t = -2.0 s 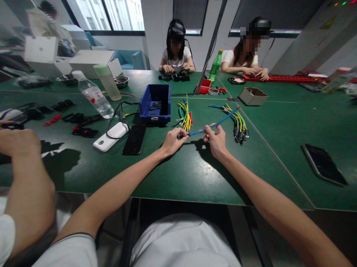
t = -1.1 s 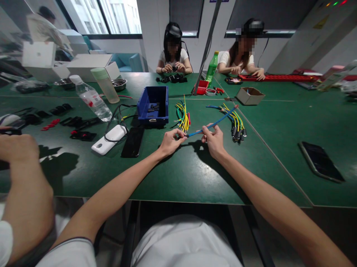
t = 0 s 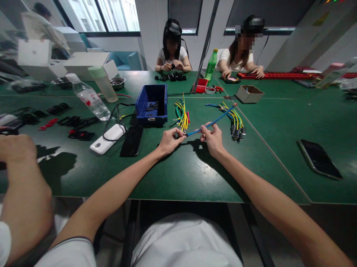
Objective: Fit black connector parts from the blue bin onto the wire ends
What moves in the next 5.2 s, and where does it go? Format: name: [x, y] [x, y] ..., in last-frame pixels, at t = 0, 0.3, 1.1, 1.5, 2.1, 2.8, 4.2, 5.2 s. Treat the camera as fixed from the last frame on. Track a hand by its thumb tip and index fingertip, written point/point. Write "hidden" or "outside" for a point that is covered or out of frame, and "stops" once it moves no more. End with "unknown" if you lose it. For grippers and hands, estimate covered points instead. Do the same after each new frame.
black connector sleeve: [178, 136] [178, 136] [178, 136] [178, 136] [179, 136] [182, 135] [186, 136] [185, 135]

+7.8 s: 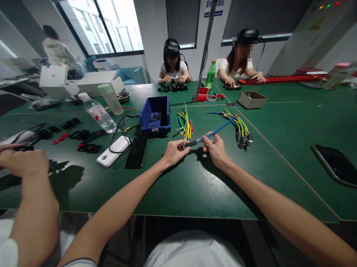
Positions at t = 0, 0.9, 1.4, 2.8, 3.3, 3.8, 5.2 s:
blue wire with ring terminal: [213, 134] [212, 134] [213, 134] [212, 134] [212, 133] [214, 131] [235, 116]
left hand: [190, 149]/[190, 144] [191, 149]/[191, 144] [191, 149]/[191, 144] [191, 150]/[191, 144] [192, 150]/[193, 146] [193, 152]/[195, 146] [182, 142]/[180, 130]
right hand: [204, 136]/[207, 136] [204, 136]/[208, 136] [204, 136]/[207, 136] [203, 136]/[207, 136] [198, 143]/[205, 130] [197, 143]/[208, 127] [235, 133]/[233, 129]

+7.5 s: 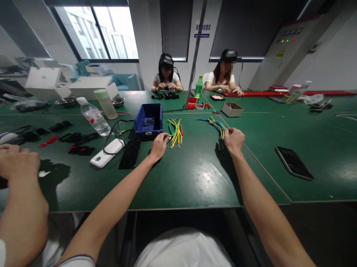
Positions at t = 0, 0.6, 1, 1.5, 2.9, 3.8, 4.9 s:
yellow-green wire with ring terminal: [174, 132] [174, 131] [175, 126] [166, 112] [183, 138] [201, 130] [201, 132]
left hand: [168, 138]/[169, 136] [172, 139]/[172, 139] [171, 123]/[171, 122] [167, 106]/[168, 103] [182, 144]/[189, 144] [173, 134]/[178, 130] [155, 128]/[155, 124]
right hand: [226, 130]/[228, 131] [200, 136]/[198, 138] [179, 151]/[181, 135] [167, 141]/[169, 134] [184, 134]/[180, 137] [194, 136]/[194, 137] [196, 134]/[195, 136]

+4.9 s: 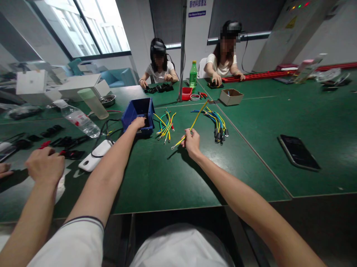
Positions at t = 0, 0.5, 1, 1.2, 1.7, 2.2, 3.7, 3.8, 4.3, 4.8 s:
black connector sleeve: hidden hidden [144, 116] [144, 115] [144, 116] [143, 117] [146, 134] [147, 135] [148, 135] [151, 138]
left hand: [146, 125]/[147, 121] [148, 124]/[146, 121] [146, 120]/[145, 118] [146, 116]/[144, 116] [145, 115]/[144, 116] [144, 114]/[143, 115] [148, 135]/[147, 133] [149, 137]/[148, 136] [150, 137]/[150, 137] [153, 140]/[153, 139]
right hand: [187, 130]/[186, 131] [187, 129]/[186, 130] [186, 129]/[185, 131] [186, 130]/[185, 131] [186, 129]/[185, 132] [186, 130]/[184, 132] [183, 132]/[185, 133] [182, 133]/[184, 135] [190, 128]/[189, 131] [193, 127]/[194, 132]

